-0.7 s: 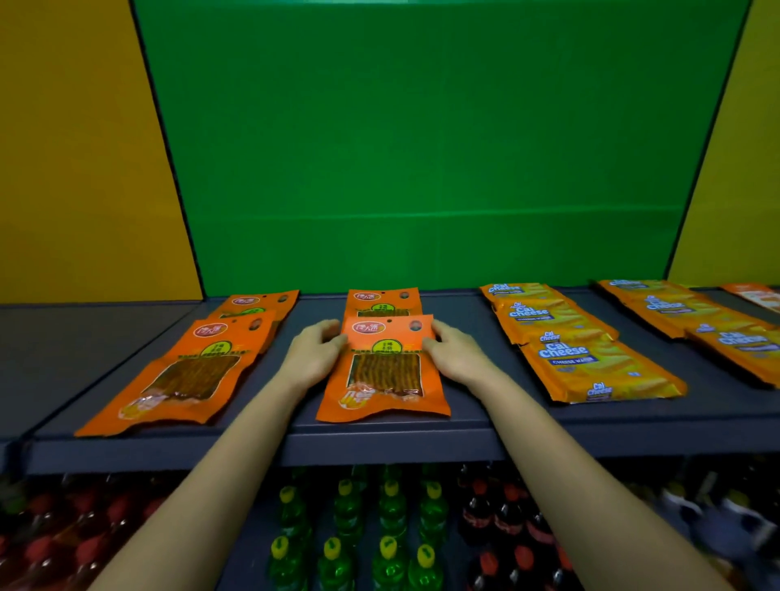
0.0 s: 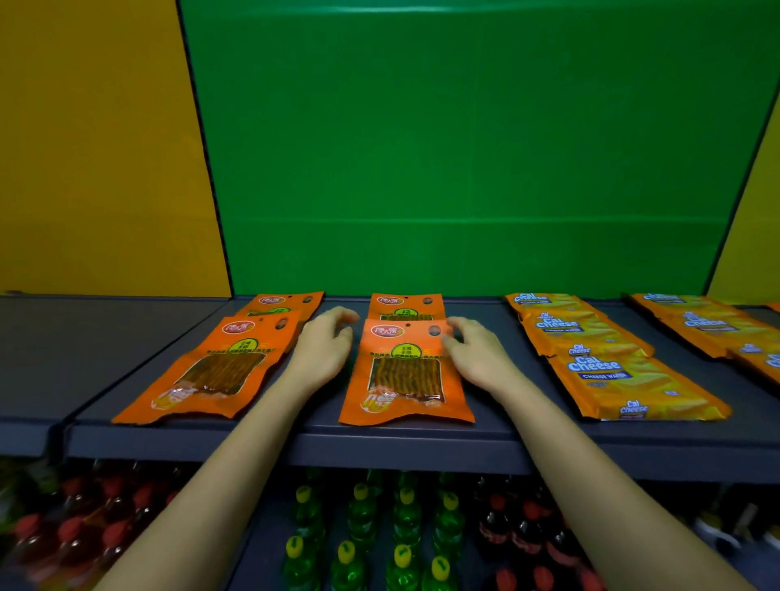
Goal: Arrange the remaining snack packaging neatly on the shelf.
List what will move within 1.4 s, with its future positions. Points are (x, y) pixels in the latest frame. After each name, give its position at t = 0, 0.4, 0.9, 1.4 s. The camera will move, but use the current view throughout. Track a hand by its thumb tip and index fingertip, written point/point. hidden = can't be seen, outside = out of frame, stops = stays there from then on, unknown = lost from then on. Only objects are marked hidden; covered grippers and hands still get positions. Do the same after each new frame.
orange snack stick packet: (221, 369) (221, 369) (227, 368) (240, 369)
left hand: (344, 323)/(353, 311) (207, 302)/(225, 300) (208, 337)/(216, 321) (217, 340)/(222, 330)
right hand: (440, 330)/(444, 315) (321, 310)/(330, 302) (277, 339)/(287, 331) (286, 339)/(305, 320)

